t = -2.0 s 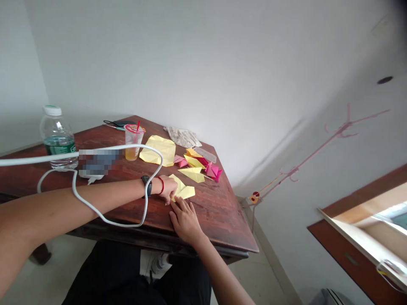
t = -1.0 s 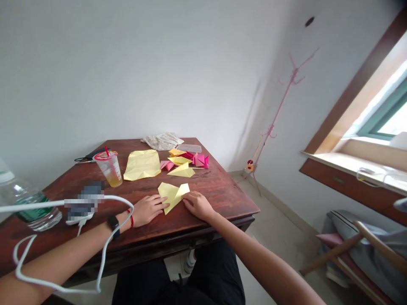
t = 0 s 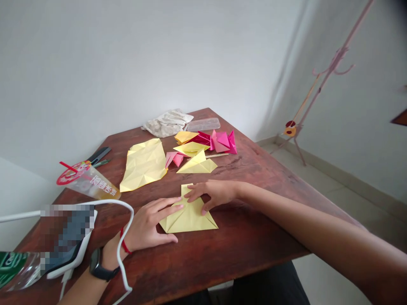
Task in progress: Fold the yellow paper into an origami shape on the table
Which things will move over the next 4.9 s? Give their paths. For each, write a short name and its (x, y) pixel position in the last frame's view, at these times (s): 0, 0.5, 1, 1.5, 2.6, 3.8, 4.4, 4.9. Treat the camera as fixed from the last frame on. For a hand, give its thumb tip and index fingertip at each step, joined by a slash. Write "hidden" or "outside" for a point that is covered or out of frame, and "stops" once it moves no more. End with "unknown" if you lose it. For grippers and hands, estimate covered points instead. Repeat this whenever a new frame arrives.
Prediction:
yellow origami paper airplane: (189, 213) (190, 210) (192, 211) (193, 208) (191, 205) (197, 219) (200, 223) (205, 225)
left hand: (177, 235)/(185, 207) (164, 228)/(175, 206) (171, 227)/(183, 215) (175, 225)/(188, 225) (198, 225)/(211, 221) (194, 195)/(193, 193) (194, 189)/(194, 183) (197, 192)/(196, 190)
right hand: (202, 217)/(185, 206) (203, 209)/(191, 206) (203, 209)/(195, 210) (212, 230)/(189, 209) (202, 207)/(190, 194) (195, 191)/(191, 196) (191, 196)/(185, 196) (192, 197)/(204, 196)

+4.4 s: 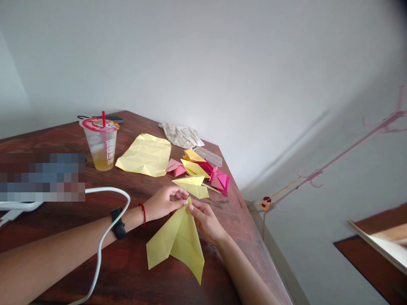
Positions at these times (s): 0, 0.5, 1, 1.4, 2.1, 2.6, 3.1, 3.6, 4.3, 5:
yellow origami paper airplane: (180, 236) (180, 242) (186, 203) (190, 219) (192, 227) (189, 227) (189, 226) (189, 226) (187, 230) (187, 233)
left hand: (189, 203)/(189, 198) (189, 208)/(186, 205) (178, 182)/(172, 183) (177, 210)/(179, 201) (183, 237)/(189, 221) (172, 234)/(183, 220) (170, 236)/(182, 223) (171, 238)/(183, 222) (167, 246)/(183, 221) (169, 244)/(183, 217)
right hand: (189, 208)/(179, 204) (183, 209)/(191, 214) (198, 199)/(195, 196) (195, 203)/(197, 203) (200, 222)/(199, 223) (201, 232)/(197, 228) (205, 213)/(201, 214) (202, 210)/(194, 214) (200, 235)/(185, 218) (196, 242)/(181, 226)

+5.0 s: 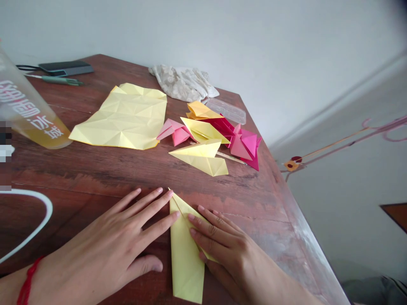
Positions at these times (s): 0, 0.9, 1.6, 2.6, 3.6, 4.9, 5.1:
left hand: (162, 255)/(182, 217) (180, 244)/(184, 196) (171, 234)/(186, 222) (172, 251)/(189, 244) (175, 264)/(192, 255) (174, 262)/(187, 259) (172, 263)/(185, 258)
right hand: (206, 254)/(179, 232) (200, 271)/(186, 225) (205, 260)/(186, 227) (205, 265)/(185, 231) (206, 265)/(183, 231) (197, 208)/(179, 192) (194, 201)/(178, 186)

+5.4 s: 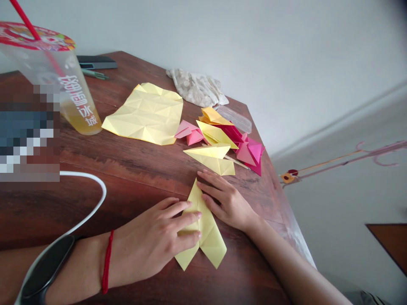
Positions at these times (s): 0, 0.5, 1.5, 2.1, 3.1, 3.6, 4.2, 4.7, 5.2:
left hand: (189, 243)/(199, 239) (189, 242)/(200, 239) (186, 244)/(202, 240) (191, 233)/(204, 229) (198, 241)/(200, 234) unknown
right hand: (206, 196)/(193, 185) (205, 195)/(196, 186) (203, 192)/(195, 179) (201, 193)/(197, 174) (213, 231)/(199, 212) (221, 247)/(204, 225) (199, 197)/(191, 187) (196, 194)/(191, 186) (211, 243)/(203, 222)

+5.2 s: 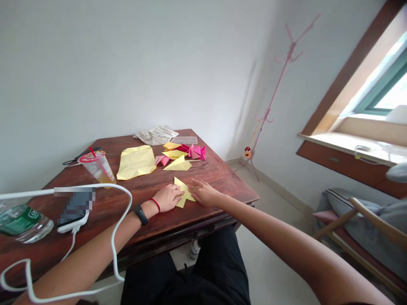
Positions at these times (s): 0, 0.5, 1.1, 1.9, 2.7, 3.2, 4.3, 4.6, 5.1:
yellow origami paper airplane: (182, 192) (181, 192) (183, 185) (175, 179) (173, 179) (176, 182) (184, 182) (184, 183) (183, 171)
left hand: (180, 198)/(185, 197) (181, 188)/(177, 178) (185, 176)/(180, 179) (174, 169)/(174, 172) (178, 169)/(178, 167) (181, 170)/(181, 169) (187, 180)/(186, 180) (187, 180)/(186, 181) (179, 168)/(183, 169)
right hand: (192, 195)/(186, 192) (184, 191)/(186, 186) (181, 179)/(183, 182) (174, 172)/(174, 173) (179, 165)/(179, 166) (181, 163)/(181, 164) (185, 160)/(188, 165) (186, 160)/(188, 165) (193, 158)/(196, 163)

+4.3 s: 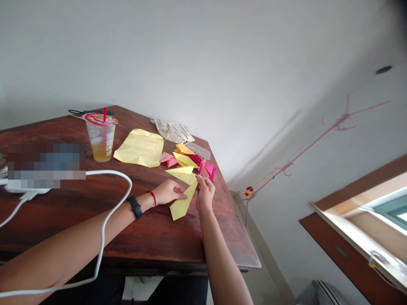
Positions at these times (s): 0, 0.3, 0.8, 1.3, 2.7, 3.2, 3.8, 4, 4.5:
yellow origami paper airplane: (184, 200) (184, 201) (189, 186) (188, 184) (186, 173) (182, 173) (181, 174) (181, 173) (187, 174)
left hand: (189, 199)/(187, 198) (190, 200)/(187, 200) (188, 183)/(190, 183) (186, 178)/(194, 180) (186, 172)/(185, 174) (182, 170)/(180, 174) (178, 169)/(179, 177) (173, 161)/(179, 176) (184, 177)/(183, 177)
right hand: (198, 176)/(197, 181) (199, 176)/(198, 181) (206, 177)/(206, 183) (199, 177)/(197, 180) (192, 178)/(192, 176) (188, 182)/(184, 179) (185, 182)/(181, 183) (182, 183)/(179, 184) (190, 178)/(189, 180)

